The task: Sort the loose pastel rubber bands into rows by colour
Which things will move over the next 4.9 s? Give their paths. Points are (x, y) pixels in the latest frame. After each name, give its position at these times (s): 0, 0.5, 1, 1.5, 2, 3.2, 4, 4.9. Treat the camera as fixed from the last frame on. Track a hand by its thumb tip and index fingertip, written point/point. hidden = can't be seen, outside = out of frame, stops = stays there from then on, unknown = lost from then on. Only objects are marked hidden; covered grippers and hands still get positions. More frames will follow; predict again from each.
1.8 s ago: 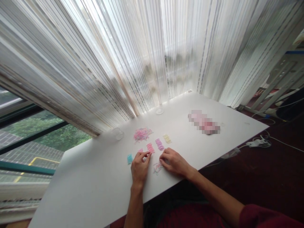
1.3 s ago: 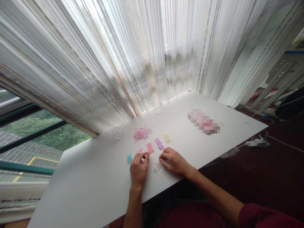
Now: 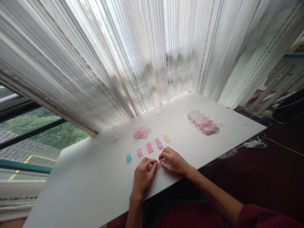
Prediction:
light pink rubber band: (157, 163) (155, 162) (150, 162) (141, 159) (142, 159) (141, 158) (141, 157) hidden
left hand: (157, 163)/(158, 162) (154, 164)/(155, 163) (148, 164)/(148, 163) (138, 162)/(139, 160) (139, 163)/(141, 162) (138, 160)/(138, 160) (138, 159)/(138, 159) (154, 167)/(155, 168)

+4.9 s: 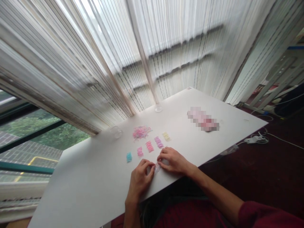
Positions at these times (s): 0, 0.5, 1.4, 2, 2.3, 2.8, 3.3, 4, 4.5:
left hand: (154, 166)/(155, 167) (156, 166)/(157, 165) (156, 164)/(157, 165) (156, 165)/(156, 164) (155, 165)/(156, 165) (156, 160)/(157, 159) (157, 162)/(158, 160) (155, 163)/(157, 162) (155, 164)/(158, 163)

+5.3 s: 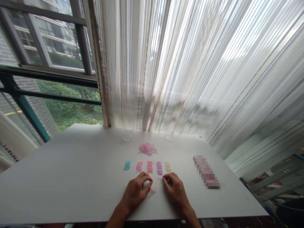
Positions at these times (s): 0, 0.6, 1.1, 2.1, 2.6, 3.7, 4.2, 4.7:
left hand: (150, 182)/(153, 183) (150, 182)/(152, 183) (150, 183)/(152, 184) (144, 183)/(149, 179) (147, 188)/(149, 185) (149, 184)/(150, 186) (149, 184)/(149, 185) (150, 186)/(153, 179)
right hand: (164, 177)/(162, 179) (163, 179)/(160, 181) (161, 181)/(157, 179) (160, 182)/(157, 182) (153, 189)/(152, 189) (155, 184)/(154, 186) stops

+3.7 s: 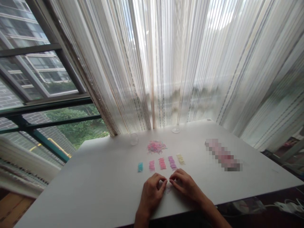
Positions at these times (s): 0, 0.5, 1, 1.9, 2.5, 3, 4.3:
yellow rubber band: hidden hidden hidden hidden (169, 179) (170, 179) (185, 165)
left hand: (165, 182)/(167, 184) (165, 181)/(166, 183) (167, 183)/(169, 176) (165, 180)/(166, 183) stops
right hand: (172, 180)/(170, 182) (172, 180)/(171, 182) (172, 181)/(171, 183) (172, 180)/(172, 183) (172, 180)/(171, 182) (172, 179)/(172, 183) (187, 166)/(186, 166)

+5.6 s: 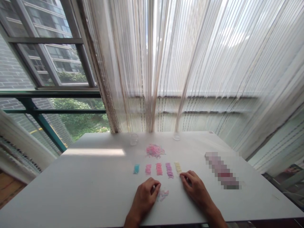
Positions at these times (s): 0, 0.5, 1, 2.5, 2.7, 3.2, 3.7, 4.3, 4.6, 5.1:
left hand: (159, 185)/(161, 188) (158, 196)/(158, 193) (157, 192)/(158, 195) (158, 192)/(160, 189) (159, 191)/(161, 192) stops
right hand: (181, 175)/(179, 176) (168, 189)/(165, 190) (168, 189)/(164, 189) (167, 189)/(165, 191) (167, 190)/(164, 192) (168, 189)/(162, 187) (168, 189)/(164, 191) (166, 191)/(163, 189) (166, 190)/(163, 188) (166, 191)/(164, 192)

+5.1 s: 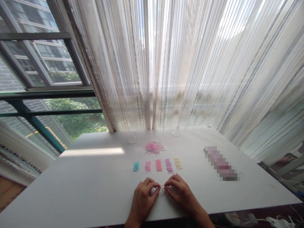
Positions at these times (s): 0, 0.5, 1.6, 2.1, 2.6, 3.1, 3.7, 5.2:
purple rubber band: (163, 186) (164, 185) (170, 174) (170, 173) hidden hidden hidden hidden
right hand: (166, 187)/(164, 188) (168, 183)/(167, 185) (174, 178)/(169, 176) (174, 179)/(169, 178) (168, 186)/(167, 188) (169, 185)/(167, 187) (170, 185)/(168, 187) (167, 187)/(165, 190)

